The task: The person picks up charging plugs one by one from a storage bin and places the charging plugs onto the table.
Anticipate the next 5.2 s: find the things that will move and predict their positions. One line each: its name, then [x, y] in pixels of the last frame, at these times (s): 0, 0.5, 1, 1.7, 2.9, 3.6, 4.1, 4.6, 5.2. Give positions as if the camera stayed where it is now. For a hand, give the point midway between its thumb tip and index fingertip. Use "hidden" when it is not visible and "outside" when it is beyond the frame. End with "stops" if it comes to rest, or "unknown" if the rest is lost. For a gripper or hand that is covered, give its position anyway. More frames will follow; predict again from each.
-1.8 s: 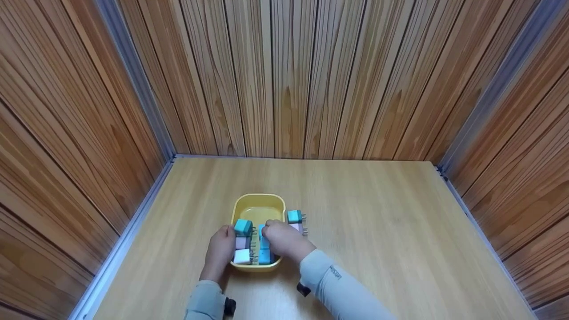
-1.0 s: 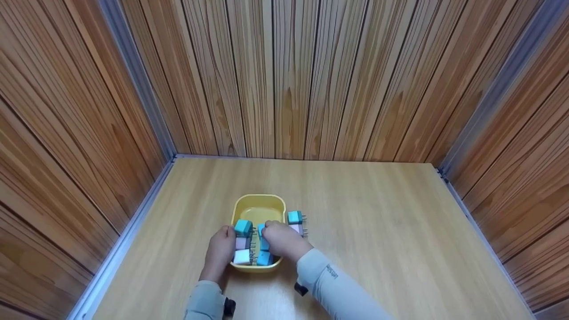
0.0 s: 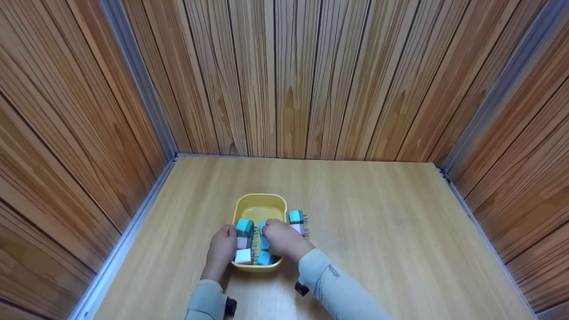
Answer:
blue charging plug: [266, 243] [265, 242] [266, 238] [272, 231] [289, 221] [304, 218] [313, 217] stops
right hand: [269, 242] [268, 242] [267, 240] [276, 232] [291, 223] [307, 220] [315, 219] [320, 220] [321, 220]

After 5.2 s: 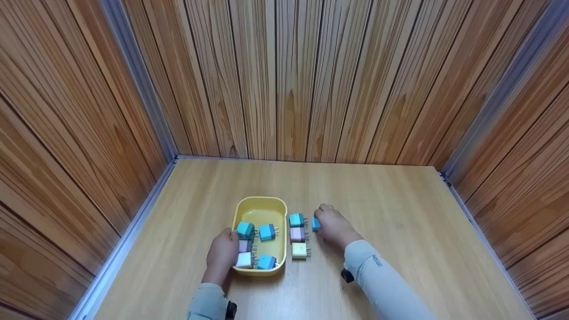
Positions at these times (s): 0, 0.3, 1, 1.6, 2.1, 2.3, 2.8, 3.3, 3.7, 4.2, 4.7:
right hand: [322, 223] [320, 221] [321, 218] [319, 218] [318, 219] [315, 219] [309, 218] [297, 217] [290, 217] [277, 223] [271, 228]

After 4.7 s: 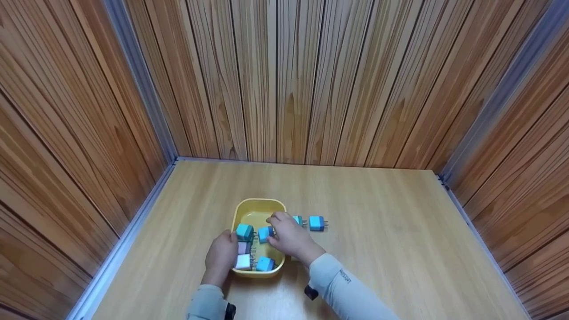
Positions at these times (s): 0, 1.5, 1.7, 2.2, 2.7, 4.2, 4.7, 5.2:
teal charging plug: [244, 231] [244, 231] [244, 231] [243, 230] [244, 229] [257, 230] [262, 230] [271, 227]
right hand: [270, 230] [253, 233] [252, 232] [249, 232] [252, 230] [264, 231] [269, 230] [277, 227]

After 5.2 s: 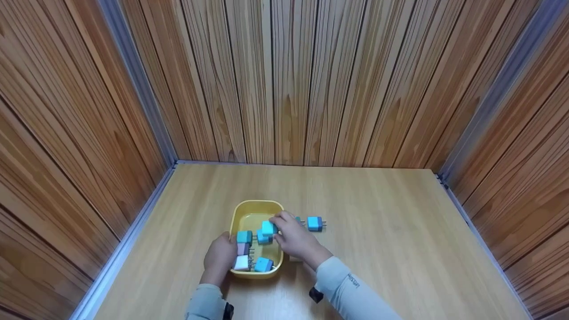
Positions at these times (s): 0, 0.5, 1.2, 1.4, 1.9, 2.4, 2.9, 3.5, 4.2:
teal charging plug: [269, 228] [279, 228] [294, 229] [298, 229] [304, 232] [308, 233] [313, 235] stops
right hand: [274, 228] [285, 226] [302, 227] [305, 227] [311, 231] [316, 233] [321, 233] stops

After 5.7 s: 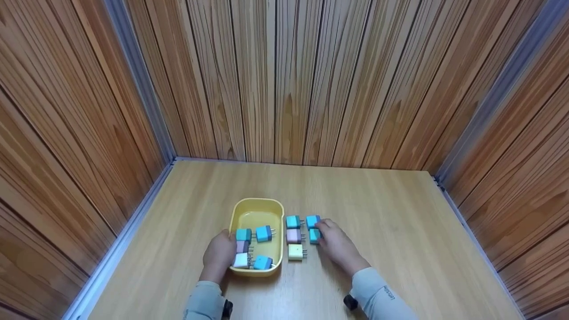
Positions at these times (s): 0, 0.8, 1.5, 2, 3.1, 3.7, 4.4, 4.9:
right hand: [320, 231] [309, 229] [293, 228] [281, 237] [269, 252] [265, 255] [263, 258] [261, 258]

